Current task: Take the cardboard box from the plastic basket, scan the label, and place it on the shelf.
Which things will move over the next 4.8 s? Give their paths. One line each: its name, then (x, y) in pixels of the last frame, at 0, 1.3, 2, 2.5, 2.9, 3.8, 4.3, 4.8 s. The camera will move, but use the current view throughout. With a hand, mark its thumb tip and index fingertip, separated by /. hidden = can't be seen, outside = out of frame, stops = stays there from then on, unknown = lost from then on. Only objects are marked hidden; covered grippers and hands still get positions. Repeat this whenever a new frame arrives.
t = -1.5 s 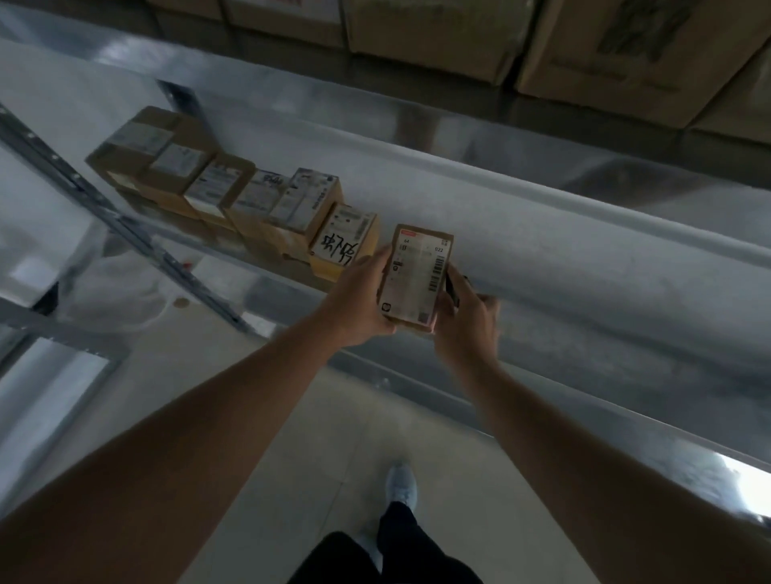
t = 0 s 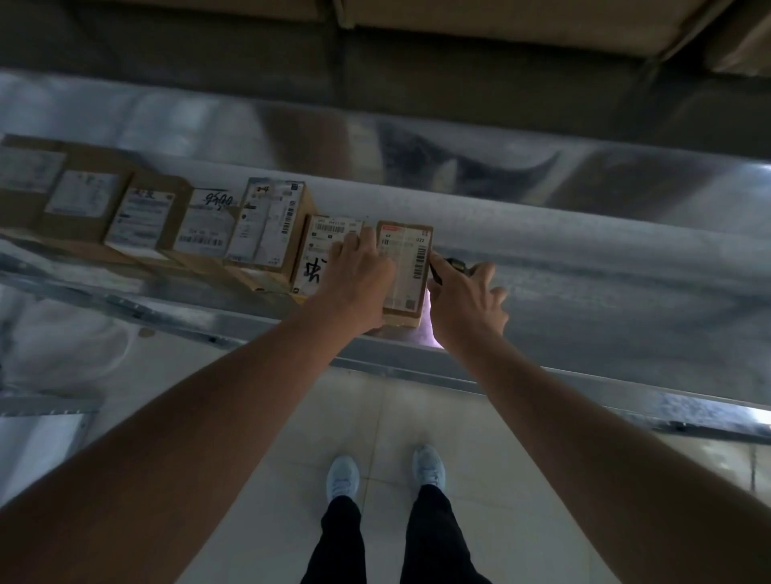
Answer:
small cardboard box with a white and red label: (404, 272) (388, 267) (388, 267) (388, 267) hidden hidden hidden hidden
black handheld barcode scanner: (453, 270) (708, 402) outside outside outside outside outside outside
left hand: (384, 315)/(379, 268) (637, 421)/(597, 342) outside outside outside outside outside outside
right hand: (438, 287)/(430, 249) (677, 428)/(706, 372) outside outside outside outside outside outside

